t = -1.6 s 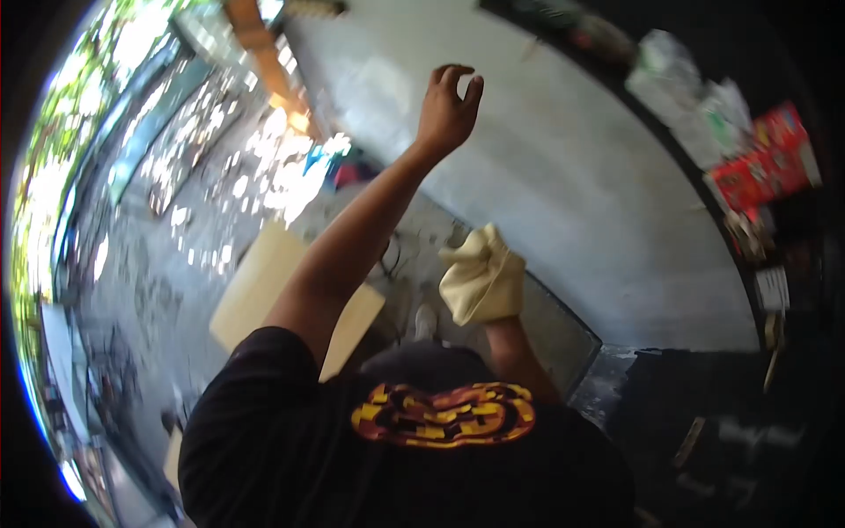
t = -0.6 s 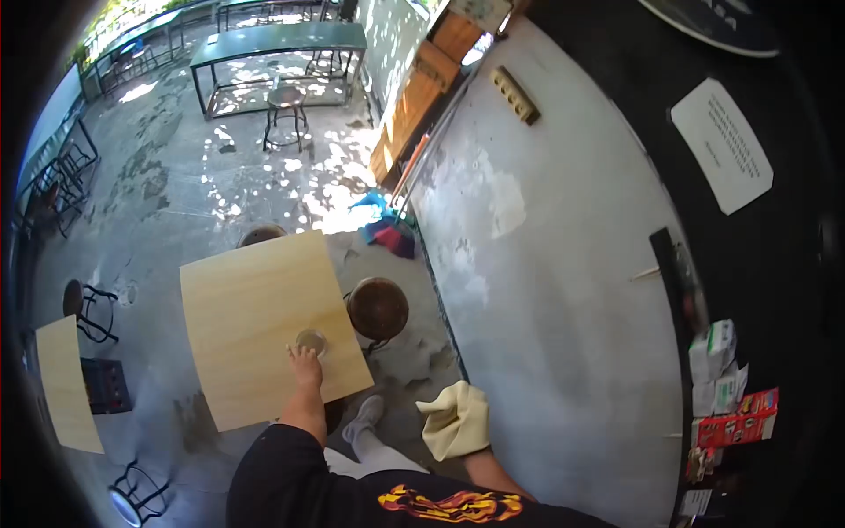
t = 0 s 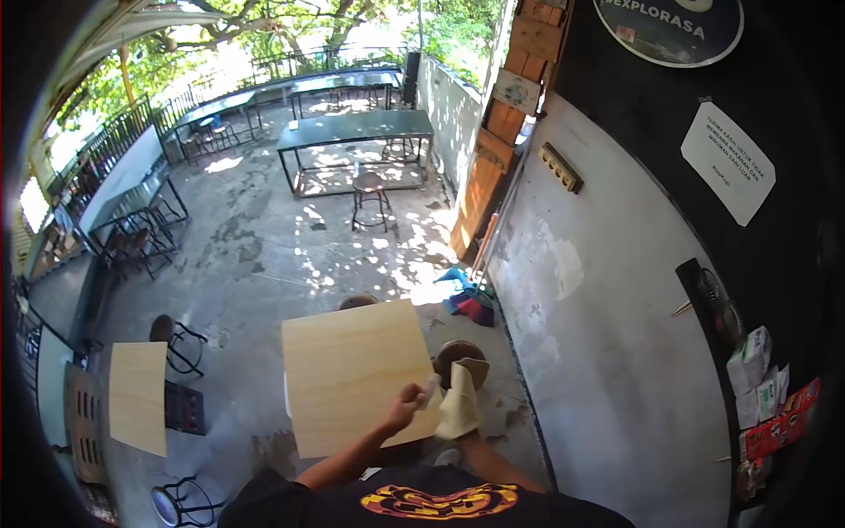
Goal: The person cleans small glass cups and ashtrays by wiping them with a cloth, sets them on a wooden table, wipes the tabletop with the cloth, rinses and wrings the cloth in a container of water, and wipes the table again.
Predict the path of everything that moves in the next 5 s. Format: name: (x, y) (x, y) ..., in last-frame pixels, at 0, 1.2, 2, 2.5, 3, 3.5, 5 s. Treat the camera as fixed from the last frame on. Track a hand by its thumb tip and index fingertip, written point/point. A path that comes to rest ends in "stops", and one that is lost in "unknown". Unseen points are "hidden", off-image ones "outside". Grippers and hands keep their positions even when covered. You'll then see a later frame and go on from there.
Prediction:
pale yellow cloth: (458, 404) (414, 385) (425, 402) (401, 415) (447, 422) (537, 441) (608, 479)
round clear glass ashtray: (426, 392) (374, 378) (374, 380) (364, 371) (419, 374) (516, 386) (720, 288)
left hand: (423, 397)/(424, 396) (356, 377)/(369, 381) (357, 381)/(364, 367) (343, 381)/(389, 370) (421, 388)/(424, 359) (518, 370)/(526, 364) (725, 312)/(717, 263)
right hand: (443, 395)/(459, 371) (374, 405)/(377, 374) (390, 412)/(389, 396) (373, 416)/(373, 400) (416, 414)/(416, 400) (531, 430)/(525, 422) (628, 466)/(622, 452)

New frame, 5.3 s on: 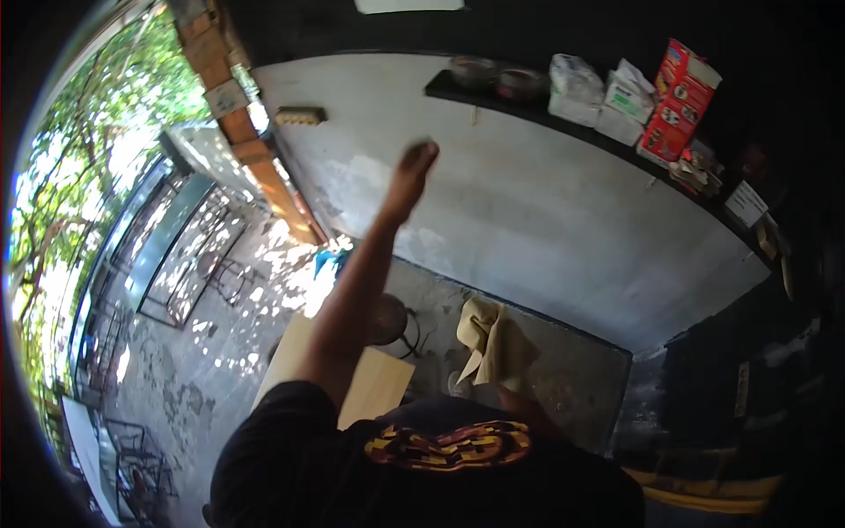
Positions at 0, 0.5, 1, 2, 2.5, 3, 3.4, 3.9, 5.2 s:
pale yellow cloth: (492, 342) (334, 436) (313, 491) outside outside outside (305, 494) (389, 422) (342, 368)
left hand: (437, 154)/(428, 143) (295, 399)/(314, 396) (272, 473)/(285, 472) outside outside outside (272, 478)/(265, 468) (307, 429)/(283, 415) (323, 405)/(290, 397)
right hand: (502, 316)/(480, 309) (338, 413)/(321, 406) (352, 473)/(337, 465) outside/(330, 523) outside outside (302, 484)/(305, 484) (386, 415)/(393, 416) (339, 383)/(338, 369)

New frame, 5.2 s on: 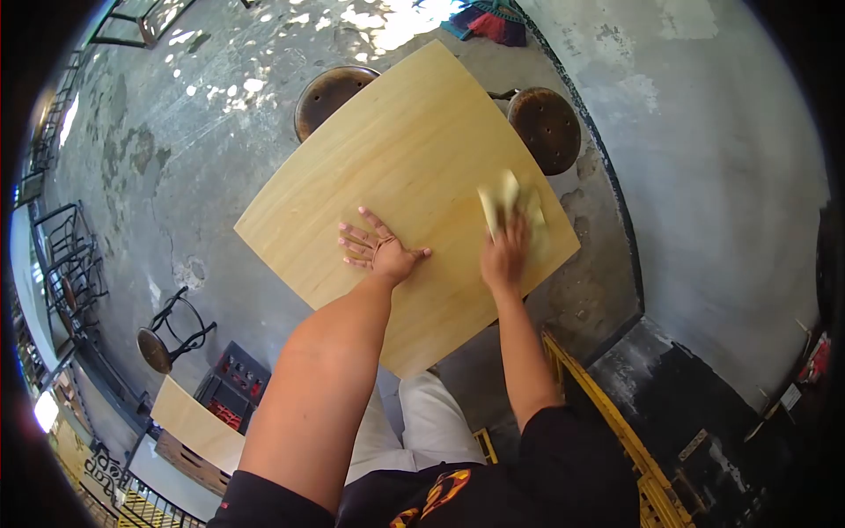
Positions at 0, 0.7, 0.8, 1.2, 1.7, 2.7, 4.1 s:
pale yellow cloth: (511, 206) (386, 92) (383, 111) (486, 291) (451, 81) (370, 122) (370, 117)
left hand: (428, 249)/(358, 211) (425, 246)/(358, 211) (426, 248)/(358, 211) (427, 249)/(358, 211) (427, 250)/(359, 212) (415, 230)/(358, 210) (426, 251)/(358, 212)
right hand: (488, 227)/(500, 204) (345, 120)/(353, 97) (348, 142)/(352, 119) (466, 310)/(476, 285) (407, 71)/(428, 54) (325, 155)/(338, 134) (364, 159)/(359, 132)

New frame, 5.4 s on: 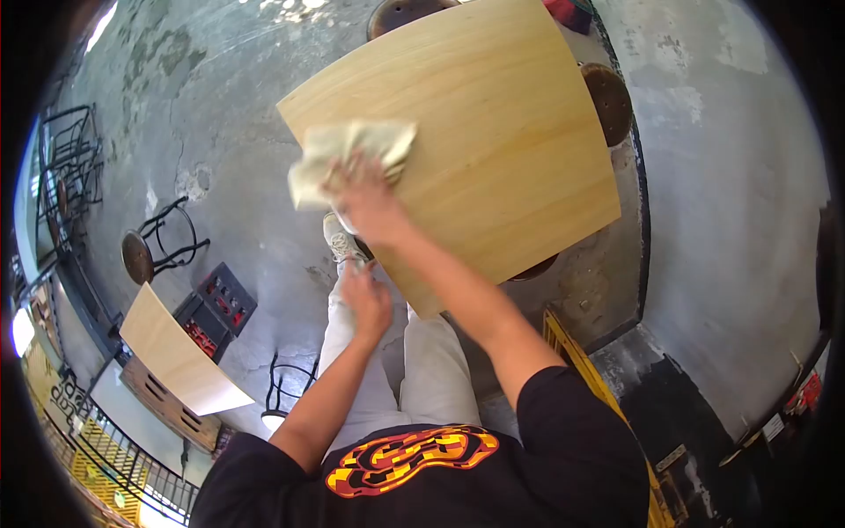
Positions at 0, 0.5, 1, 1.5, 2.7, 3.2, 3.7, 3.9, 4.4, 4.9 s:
pale yellow cloth: (351, 158) (589, 113) (399, 257) (614, 176) (617, 191) (430, 305) (604, 235) (589, 198) (505, 13) (473, 12)
left hand: (381, 282)/(367, 256) (418, 114)/(375, 80) (439, 115)/(390, 81) (439, 118)/(392, 79) stops
right hand: (344, 201)/(333, 167) (565, 111)/(584, 107) (383, 289)/(382, 258) (598, 186)/(612, 183) (604, 208)/(617, 198) (423, 319)/(430, 316) (611, 232)/(608, 232) (602, 185)/(597, 193) (505, 2)/(509, 7) (459, 1)/(466, 6)

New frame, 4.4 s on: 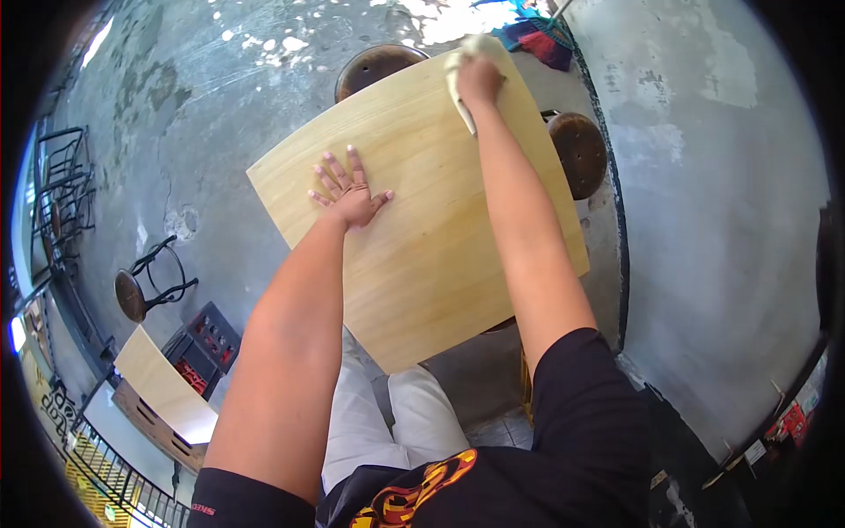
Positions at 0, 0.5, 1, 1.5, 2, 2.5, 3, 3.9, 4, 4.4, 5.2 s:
pale yellow cloth: (466, 71) (431, 75) (299, 201) (407, 355) (321, 468) (129, 469) (31, 331) hidden hidden (80, 100) (313, 230)
left hand: (391, 194)/(350, 150) (393, 197)/(352, 152) (376, 338)/(384, 310) (240, 377)/(242, 366) (284, 457)/(289, 430) (132, 417)/(152, 405) (39, 323)/(44, 308) unknown
right hand: (466, 59)/(472, 64) (416, 64)/(425, 67) (286, 228)/(280, 219) (384, 369)/(389, 359) (336, 490)/(322, 469) (123, 479)/(108, 444) unknown

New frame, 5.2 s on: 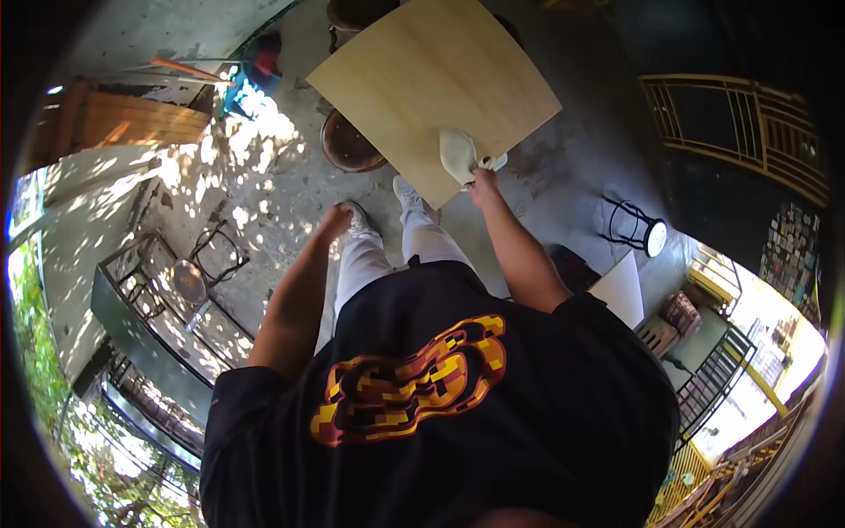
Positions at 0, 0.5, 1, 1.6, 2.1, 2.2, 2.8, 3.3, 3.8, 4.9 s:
pale yellow cloth: (463, 156) (426, 200) (491, 224) (478, 162) (469, 174) (468, 177) (514, 182) (398, 227) (234, 205) (184, 185)
left hand: (350, 216)/(351, 214) (419, 199)/(423, 194) (485, 216)/(485, 208) (452, 136)/(450, 118) (452, 135)/(448, 117) (452, 135)/(449, 117) (446, 214)/(437, 200) (345, 274)/(355, 264) (260, 324)/(263, 312) (271, 316)/(275, 306)
right hand: (469, 167)/(470, 162) (450, 208)/(449, 200) (501, 218)/(493, 209) (476, 162)/(477, 153) (460, 156)/(456, 157) (471, 157)/(463, 158) (526, 170)/(507, 172) (400, 219)/(384, 210) (215, 193)/(219, 201) (173, 189)/(172, 183)

